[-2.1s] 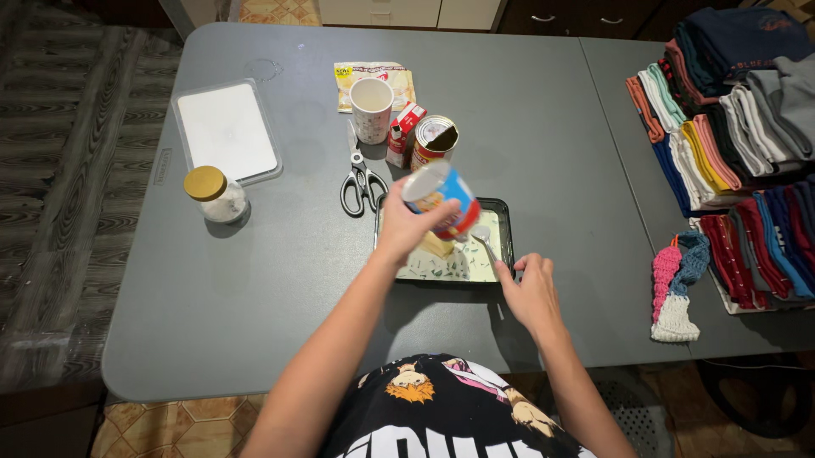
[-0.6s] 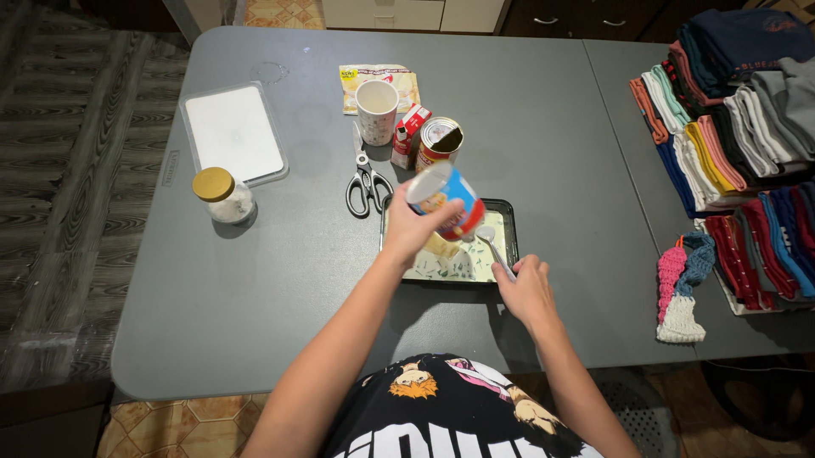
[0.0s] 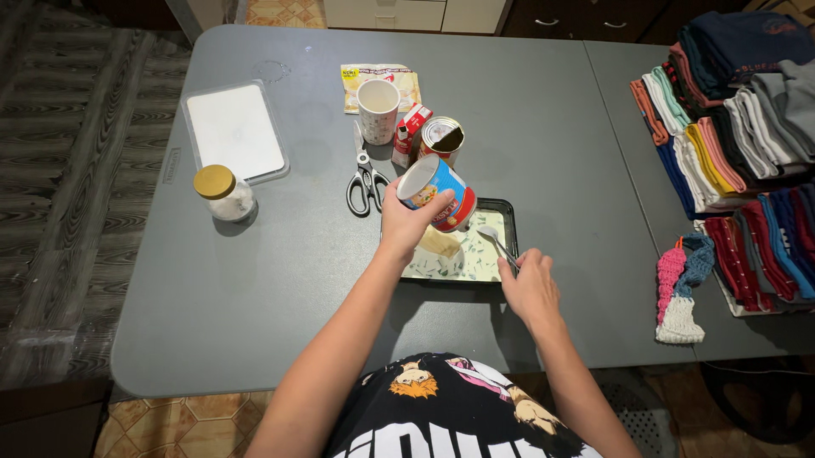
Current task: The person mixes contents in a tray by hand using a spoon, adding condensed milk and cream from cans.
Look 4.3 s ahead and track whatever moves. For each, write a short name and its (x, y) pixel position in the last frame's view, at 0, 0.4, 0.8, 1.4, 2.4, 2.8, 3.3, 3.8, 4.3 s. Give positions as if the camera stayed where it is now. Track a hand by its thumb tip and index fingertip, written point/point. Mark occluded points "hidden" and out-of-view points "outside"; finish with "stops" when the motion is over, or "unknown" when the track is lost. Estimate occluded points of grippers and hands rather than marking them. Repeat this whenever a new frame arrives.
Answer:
blue and red condensed milk can: (438, 193) (433, 196) (440, 199) (420, 188) (440, 194) (458, 200) (464, 198) (465, 198) (455, 195)
left hand: (448, 195)/(418, 178) (445, 200)/(417, 180) (451, 204)/(421, 182) (414, 177)/(417, 179) (438, 186)/(437, 183) (469, 211)/(438, 169) (479, 213)/(443, 162) (479, 214)/(444, 165) (469, 206)/(434, 162)
right hand: (501, 261)/(523, 261) (507, 259)/(524, 263) (507, 258)/(523, 266) (513, 257)/(525, 266) (502, 249)/(508, 251) (507, 255)/(513, 257) stops

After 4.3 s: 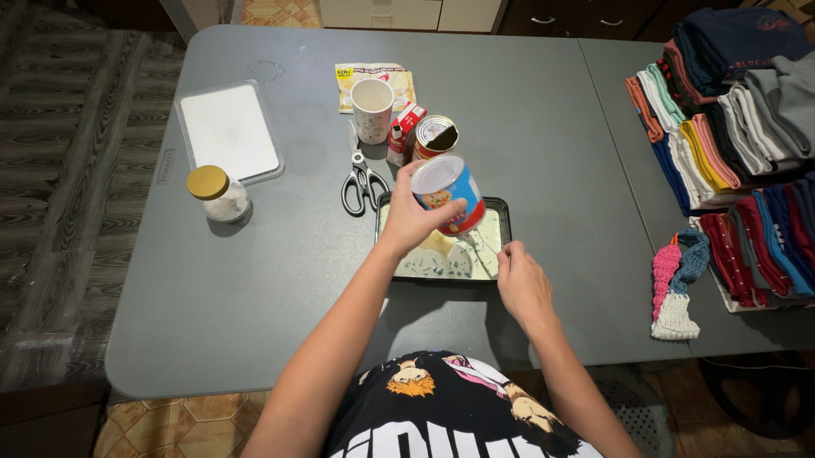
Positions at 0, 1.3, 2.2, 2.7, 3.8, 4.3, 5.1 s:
blue and red condensed milk can: (448, 195) (408, 193) (409, 190) (409, 186) (426, 194) (428, 196) (417, 197)
metal spoon: (486, 247) (463, 253) (479, 243) (478, 244) (496, 257) (493, 263) (461, 237)
left hand: (462, 205)/(427, 163) (417, 196)/(382, 172) (396, 176)/(403, 177) (391, 169)/(404, 178) (430, 203)/(404, 168) (432, 205)/(407, 168) (400, 179)/(414, 189)
right hand: (502, 253)/(507, 254) (480, 256)/(482, 258) (501, 254)/(503, 256) (498, 256)/(502, 257) (519, 283)/(521, 281) (512, 285)/(516, 284) (479, 261)/(478, 249)

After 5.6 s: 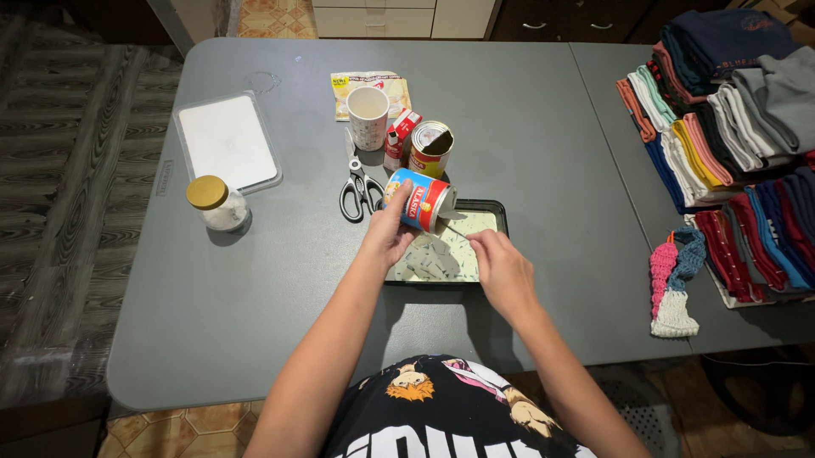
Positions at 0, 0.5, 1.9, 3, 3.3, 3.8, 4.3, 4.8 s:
metal spoon: (457, 233) (456, 229) (471, 240) (467, 235) (467, 237) (471, 242) stops
left hand: (404, 184)/(417, 194) (400, 183)/(416, 188) (416, 184)/(412, 179) (409, 187)/(413, 188) (416, 190)/(420, 188) (419, 193)/(420, 192) (417, 189)/(419, 187) (404, 184)/(408, 185)
right hand: (475, 243)/(473, 241) (473, 237)/(467, 233) (492, 255)/(486, 250) (482, 247)/(479, 241) (478, 246)/(475, 247) (487, 249)/(480, 251) (490, 256)/(483, 255) (493, 261)/(489, 258)

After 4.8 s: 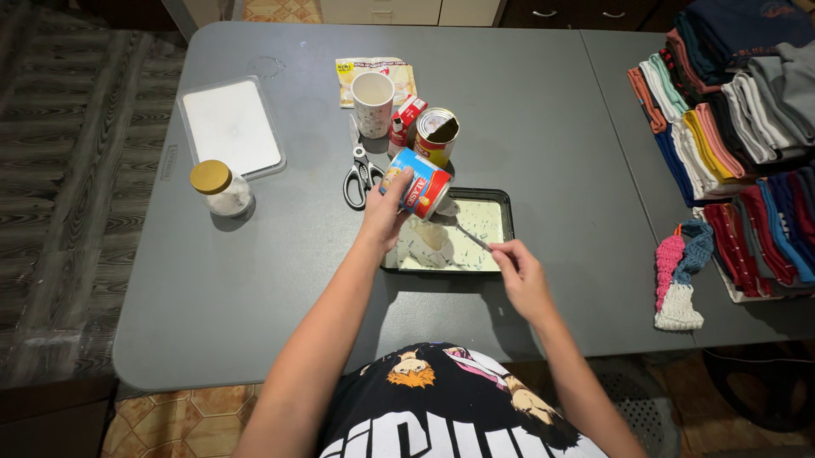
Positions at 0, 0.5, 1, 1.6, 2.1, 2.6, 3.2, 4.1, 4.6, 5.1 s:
metal spoon: (471, 235) (459, 215) (460, 216) (458, 220) (463, 219) (471, 222) (471, 217) (469, 231) (473, 238) (470, 238)
right hand: (495, 253)/(491, 249) (468, 235)/(472, 227) (471, 235)/(474, 226) (471, 245)/(475, 237) (479, 239)/(481, 234) (490, 234)/(485, 237) (483, 225)/(479, 225) (487, 238)/(481, 239) (499, 251)/(494, 253) (493, 257)/(489, 250)

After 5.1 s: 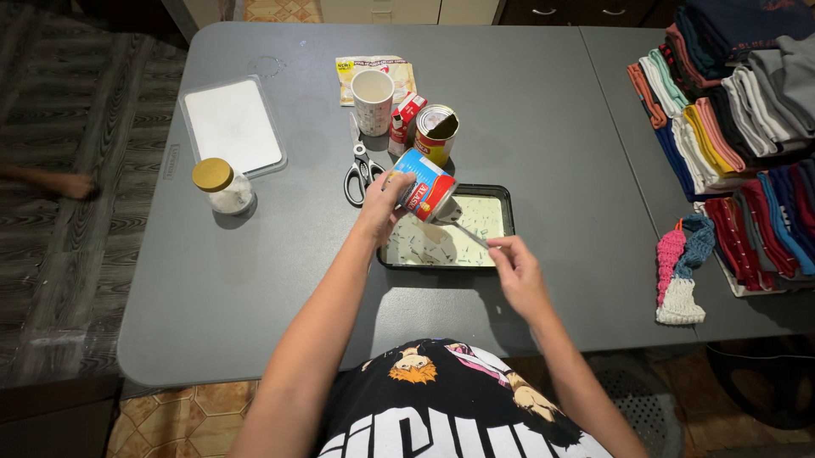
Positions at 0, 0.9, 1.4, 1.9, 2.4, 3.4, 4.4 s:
right hand: (493, 253)/(490, 245) (484, 238)/(481, 234) (492, 245)/(486, 241) (492, 249)/(487, 246) (502, 255)/(497, 252) (501, 255)/(496, 252) (491, 248)/(490, 243)

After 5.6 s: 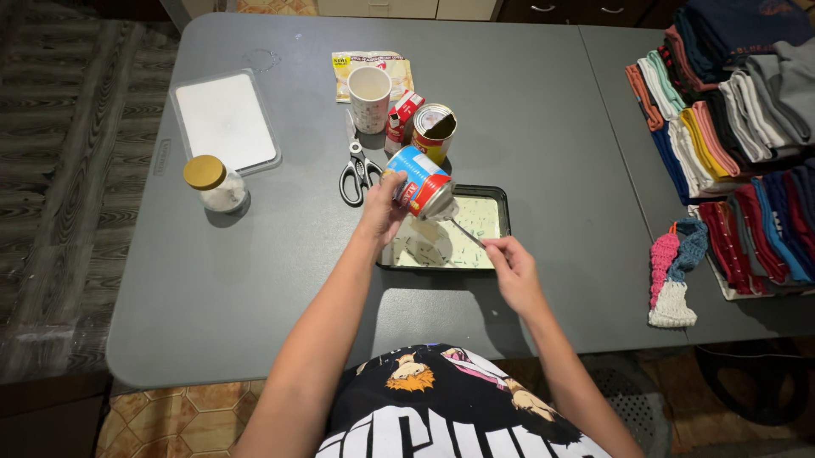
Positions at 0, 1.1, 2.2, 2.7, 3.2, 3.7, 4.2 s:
blue and red condensed milk can: (420, 183) (414, 178) (416, 177) (411, 174) (424, 179) (394, 187) (378, 202)
metal spoon: (467, 233) (476, 234) (467, 232) (470, 235) (465, 236) (485, 238) (462, 237)
left hand: (400, 173)/(409, 170) (407, 166)/(404, 166) (409, 165)/(407, 166) (403, 161)/(403, 163) (415, 169)/(405, 164) (356, 178)/(386, 180) (352, 200)/(394, 198)
right hand: (490, 249)/(483, 245) (502, 252)/(497, 249) (491, 251)/(485, 248) (500, 257)/(493, 256) (488, 251)/(480, 250) (513, 255)/(504, 256) (486, 243)/(483, 250)

